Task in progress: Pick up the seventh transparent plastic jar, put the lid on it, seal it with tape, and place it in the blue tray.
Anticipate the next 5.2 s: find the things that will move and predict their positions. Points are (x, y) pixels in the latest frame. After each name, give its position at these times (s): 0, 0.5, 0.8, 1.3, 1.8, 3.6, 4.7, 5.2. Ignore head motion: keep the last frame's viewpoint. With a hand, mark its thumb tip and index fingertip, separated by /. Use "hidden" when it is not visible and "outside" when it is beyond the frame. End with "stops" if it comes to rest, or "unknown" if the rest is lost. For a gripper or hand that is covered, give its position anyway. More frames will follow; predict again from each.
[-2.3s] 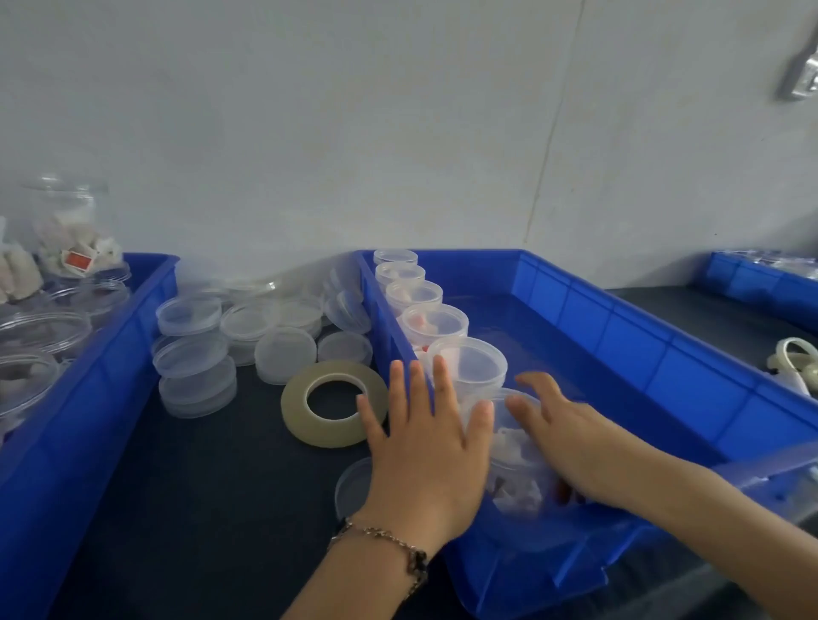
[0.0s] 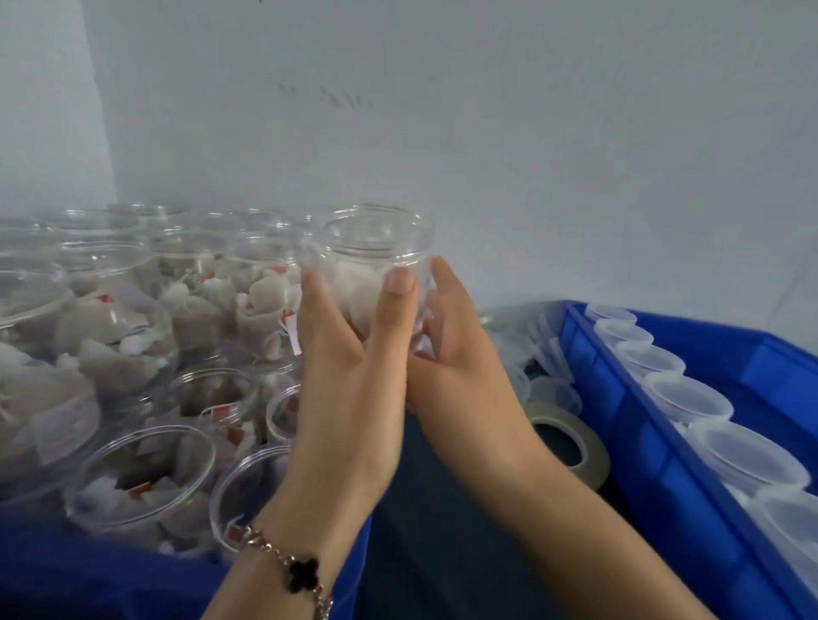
clear plastic jar of tea bags: hidden hidden hidden (491, 428) (490, 430) (487, 439) (487, 448) (488, 439)
translucent round plastic lid: (636, 560) (636, 560) (636, 560) (615, 544) (570, 371) (491, 402) (484, 402) (479, 405)

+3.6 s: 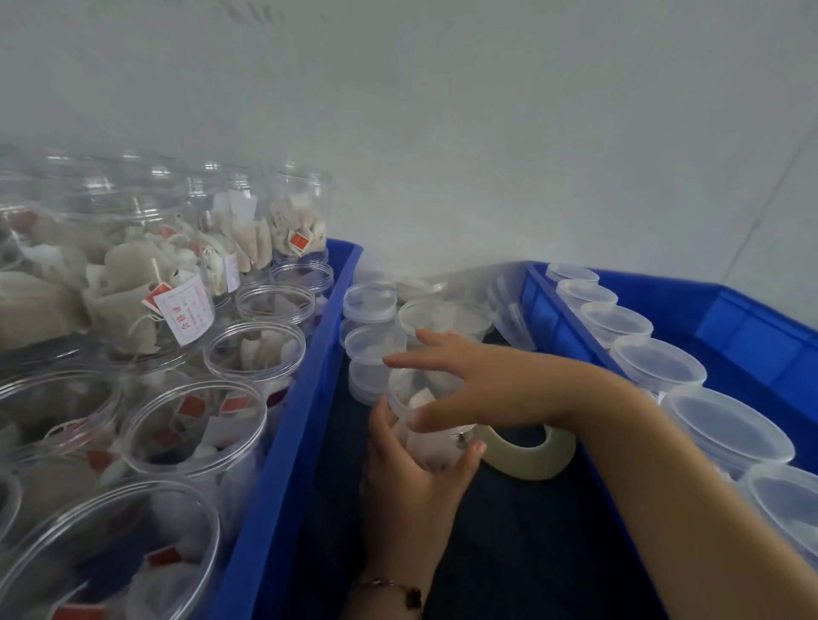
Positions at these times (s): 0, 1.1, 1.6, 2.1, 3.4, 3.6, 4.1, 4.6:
roll of yellowish clear tape: (524, 445) (524, 445) (524, 445) (524, 445) (533, 488) (533, 481) (542, 470) (545, 475)
right hand: (400, 421)/(375, 352) (374, 419)/(364, 347) (379, 386)/(384, 374) (470, 314)/(464, 291) (486, 530)/(508, 497) (494, 522)/(509, 493) (491, 513)/(515, 494) (488, 522)/(508, 493)

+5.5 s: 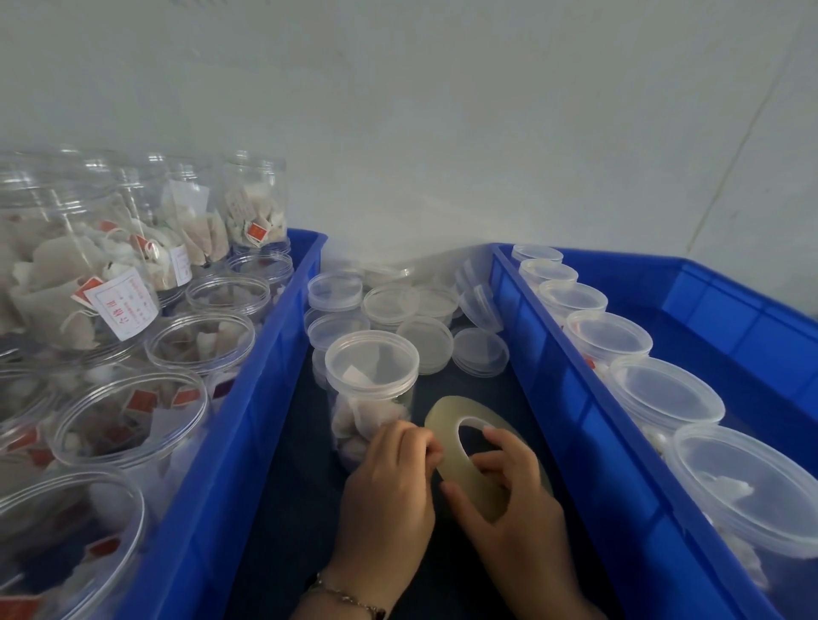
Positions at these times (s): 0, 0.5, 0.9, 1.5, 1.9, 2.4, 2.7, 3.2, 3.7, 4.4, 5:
roll of yellowish clear tape: (483, 454) (486, 449) (491, 438) (474, 445) (478, 438) (479, 438) (472, 436) (468, 436) (464, 439) (463, 439) (464, 446)
left hand: (438, 454)/(438, 459) (457, 442)/(448, 394) (466, 457)/(465, 438) (451, 455)/(450, 448) (465, 459)/(460, 420) (465, 459)/(456, 447) (460, 455)/(454, 454) (455, 450)/(452, 451) (453, 453)/(446, 457) (456, 450)/(454, 425) (437, 472)/(442, 465)
right hand: (432, 494)/(465, 437) (443, 485)/(480, 434) (463, 481)/(477, 439) (442, 500)/(461, 464) (459, 493)/(473, 457) (439, 494)/(460, 459) (439, 499)/(461, 465) (437, 502)/(461, 465) (440, 505)/(457, 468) (445, 493)/(465, 458) (438, 504)/(451, 466)

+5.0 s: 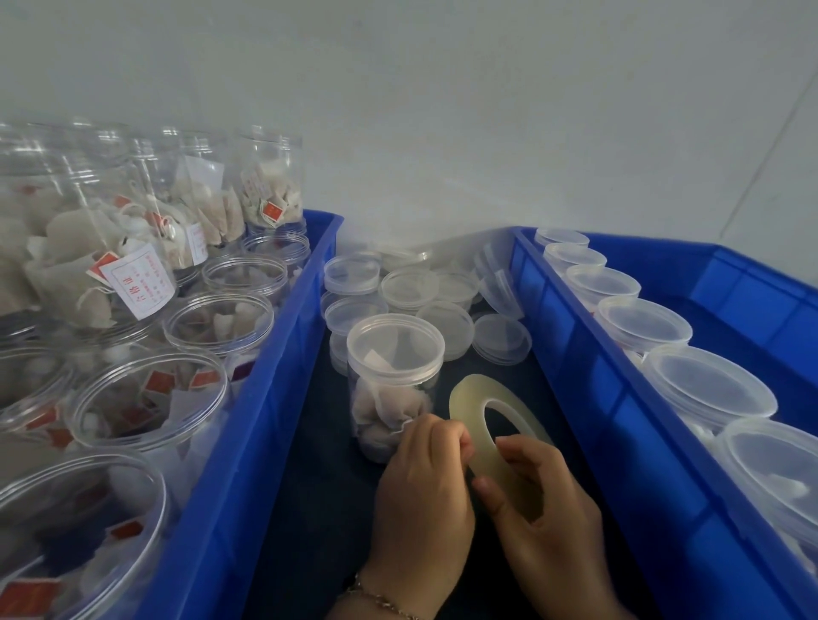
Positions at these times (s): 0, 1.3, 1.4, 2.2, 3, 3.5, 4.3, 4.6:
roll of yellowish clear tape: (501, 435) (514, 423) (514, 424) (513, 428) (509, 437) (514, 460) (528, 415) (538, 379)
left hand: (461, 460)/(468, 453) (491, 435)/(483, 433) (491, 440)/(479, 435) (484, 443)/(477, 423) (478, 438)/(467, 448) (472, 443)/(474, 465) (333, 351)/(357, 374) (335, 382)/(345, 387)
right hand: (462, 492)/(478, 454) (482, 475)/(493, 439) (466, 473)/(490, 438) (474, 490)/(490, 441) (471, 495)/(483, 443) (476, 510)/(501, 509) (508, 445)/(506, 360) (510, 406)/(491, 339)

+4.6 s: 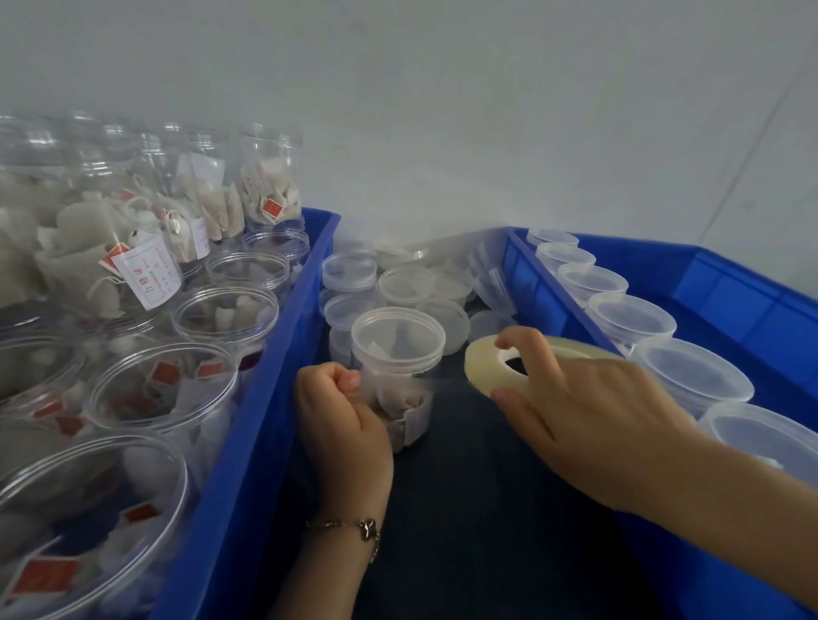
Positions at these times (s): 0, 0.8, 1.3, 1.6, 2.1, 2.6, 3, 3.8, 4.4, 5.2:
clear plastic jar of tea bags: (397, 382) (397, 382) (397, 382) (397, 379) (420, 408) (446, 418) (443, 408) (419, 411) (412, 404) (455, 427)
translucent round plastic lid: (397, 337) (397, 337) (397, 337) (401, 342) (423, 338) (445, 340) (431, 335) (412, 344) (400, 337) (444, 351)
roll of yellowish clear tape: (537, 367) (520, 353) (495, 340) (485, 344) (497, 342) (508, 362) (516, 379) (492, 343) (493, 323) (491, 346)
left hand: (343, 372)/(351, 377) (340, 354)/(342, 363) (316, 343)/(342, 359) (453, 406)/(343, 334) (454, 406)/(403, 361) (463, 418)/(440, 384) (453, 410)/(425, 375) (455, 394)/(392, 358) (456, 392)/(369, 352) (466, 417)/(444, 378)

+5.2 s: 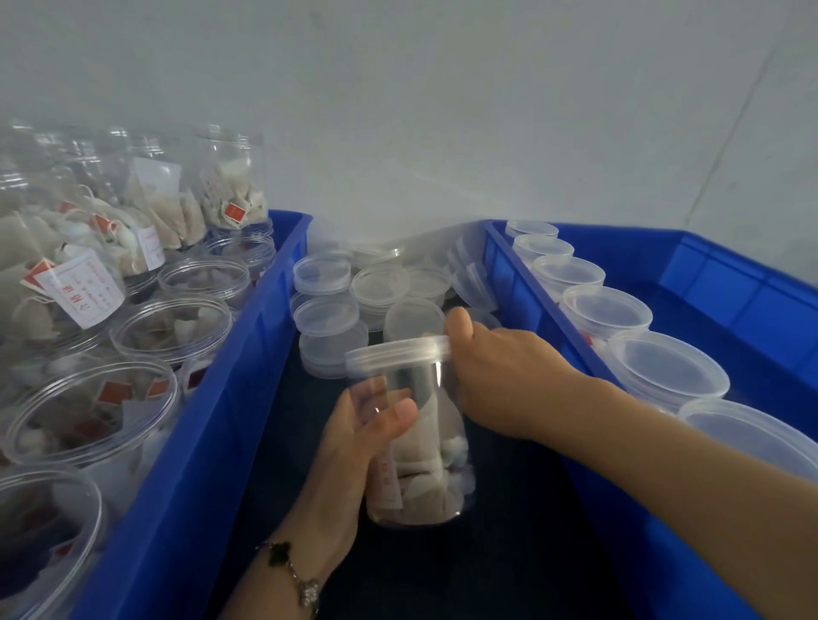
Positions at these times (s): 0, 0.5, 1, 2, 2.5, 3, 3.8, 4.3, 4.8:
clear plastic jar of tea bags: (412, 435) (403, 428) (386, 431) (412, 443) (385, 424) (367, 424) (368, 445) (363, 445) (371, 449)
translucent round plastic lid: (397, 354) (399, 351) (373, 355) (405, 353) (392, 347) (353, 359) (354, 352) (351, 358) (367, 370)
roll of yellowish clear tape: (458, 344) (458, 358) (457, 357) (451, 368) (448, 373) (455, 397) (460, 334) (453, 350) hidden
left hand: (419, 425)/(407, 381) (402, 408)/(366, 373) (417, 409)/(360, 367) (429, 436)/(429, 366) (383, 406)/(361, 363) (407, 407)/(333, 348) (362, 406)/(392, 387) (363, 403)/(379, 362) (403, 424)/(353, 345)
right hand: (444, 365)/(443, 331) (474, 379)/(442, 351) (465, 357)/(415, 318) (451, 350)/(447, 344) (447, 373)/(433, 333) (421, 413)/(404, 314) (447, 325)/(431, 298) (441, 350)/(394, 325) (419, 354)/(414, 363)

